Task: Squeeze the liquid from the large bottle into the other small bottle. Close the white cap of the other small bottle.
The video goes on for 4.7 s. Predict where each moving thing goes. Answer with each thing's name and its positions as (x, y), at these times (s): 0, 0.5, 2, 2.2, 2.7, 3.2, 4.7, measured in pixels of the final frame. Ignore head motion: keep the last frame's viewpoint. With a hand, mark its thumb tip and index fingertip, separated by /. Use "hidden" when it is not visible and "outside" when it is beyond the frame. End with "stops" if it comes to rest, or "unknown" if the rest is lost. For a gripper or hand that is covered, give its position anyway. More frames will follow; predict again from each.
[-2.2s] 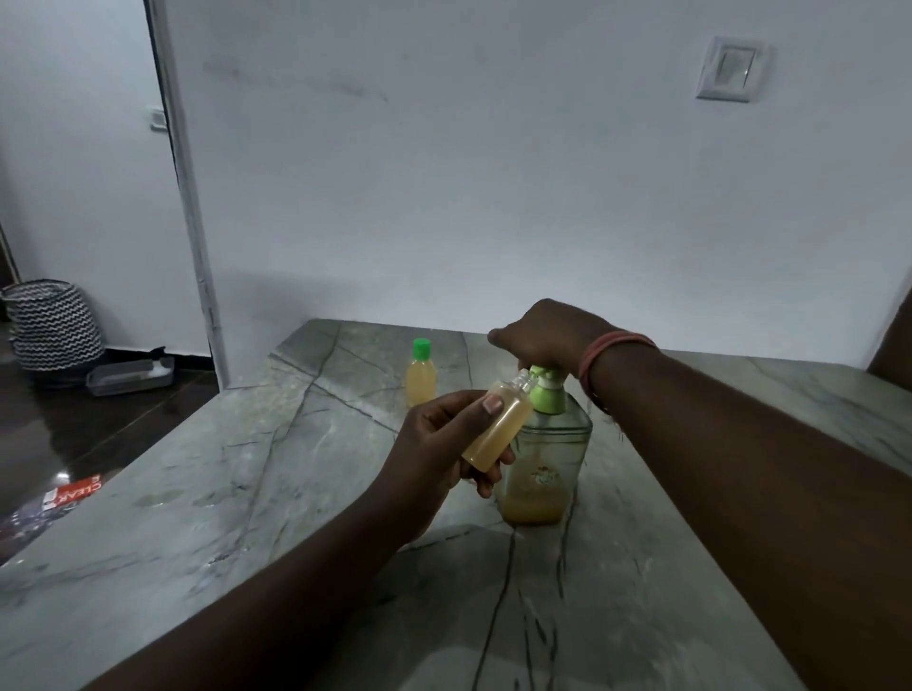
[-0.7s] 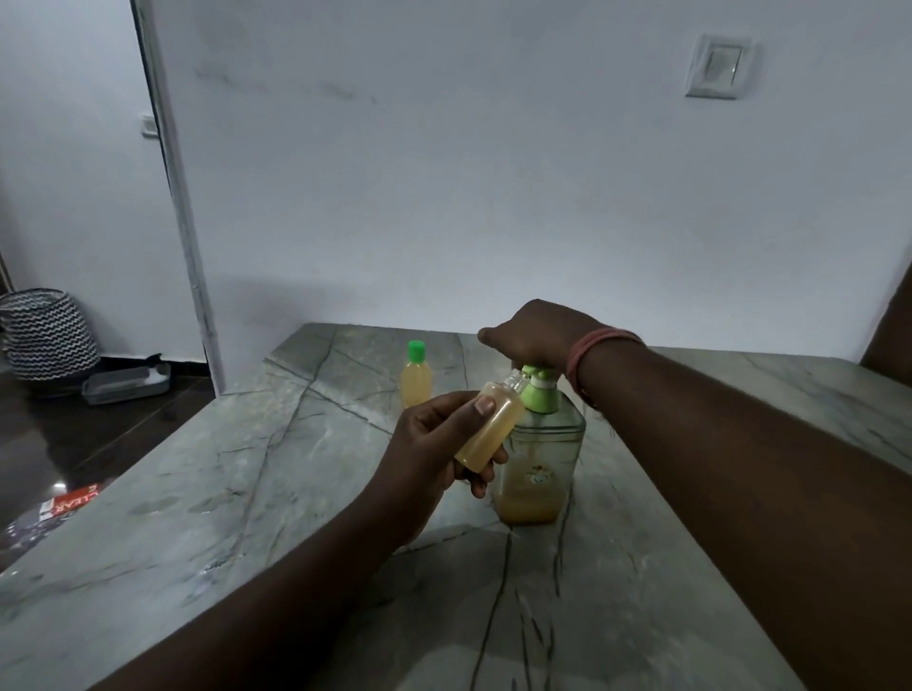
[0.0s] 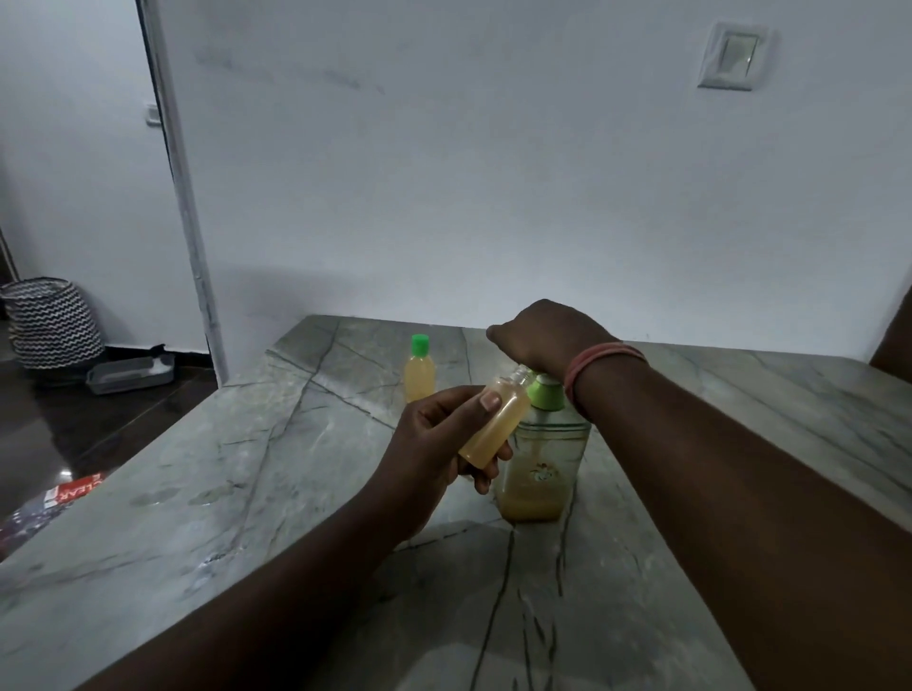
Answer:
small clear plastic bottle: (494, 423) (493, 425) (494, 424) (493, 424) (486, 425) (443, 390) (403, 386)
left hand: (492, 398)/(513, 398) (491, 398)/(513, 400) (492, 401)/(513, 400) (489, 403)/(509, 399) (483, 403)/(509, 393) (436, 376)/(453, 364) (403, 382)/(404, 367)
right hand: (499, 332)/(520, 349) (500, 330)/(516, 347) (499, 333)/(515, 349) (501, 332)/(523, 353) (501, 285)/(510, 334) (475, 257)/(480, 303) (427, 390)/(423, 345)

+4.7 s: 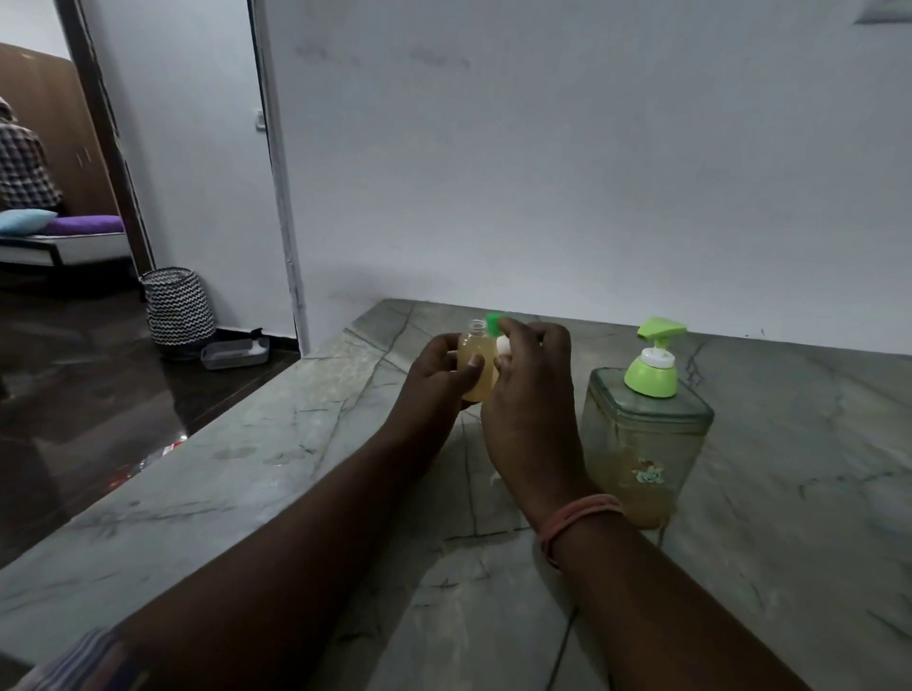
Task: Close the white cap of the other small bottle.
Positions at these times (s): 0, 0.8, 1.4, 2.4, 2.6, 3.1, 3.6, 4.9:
small clear plastic bottle: (476, 363) (497, 376) (494, 374) (485, 365) (497, 366) (501, 382) (503, 372) (500, 372)
white bottle cap: (503, 346) (513, 336) (511, 325) (495, 321) (506, 327) (516, 335) (523, 331) (508, 343)
left hand: (476, 359)/(479, 344) (502, 379)/(518, 353) (496, 372)/(513, 346) (487, 367)/(503, 339) (495, 372)/(512, 343) (496, 379)/(527, 372) (506, 370)/(522, 358) (494, 395)/(508, 359)
right hand: (503, 366)/(500, 318) (518, 357)/(513, 302) (507, 329)/(525, 326) (499, 342)/(524, 328) (494, 338)/(516, 317) (523, 328)/(516, 311) (524, 327)/(506, 320) (480, 360)/(495, 348)

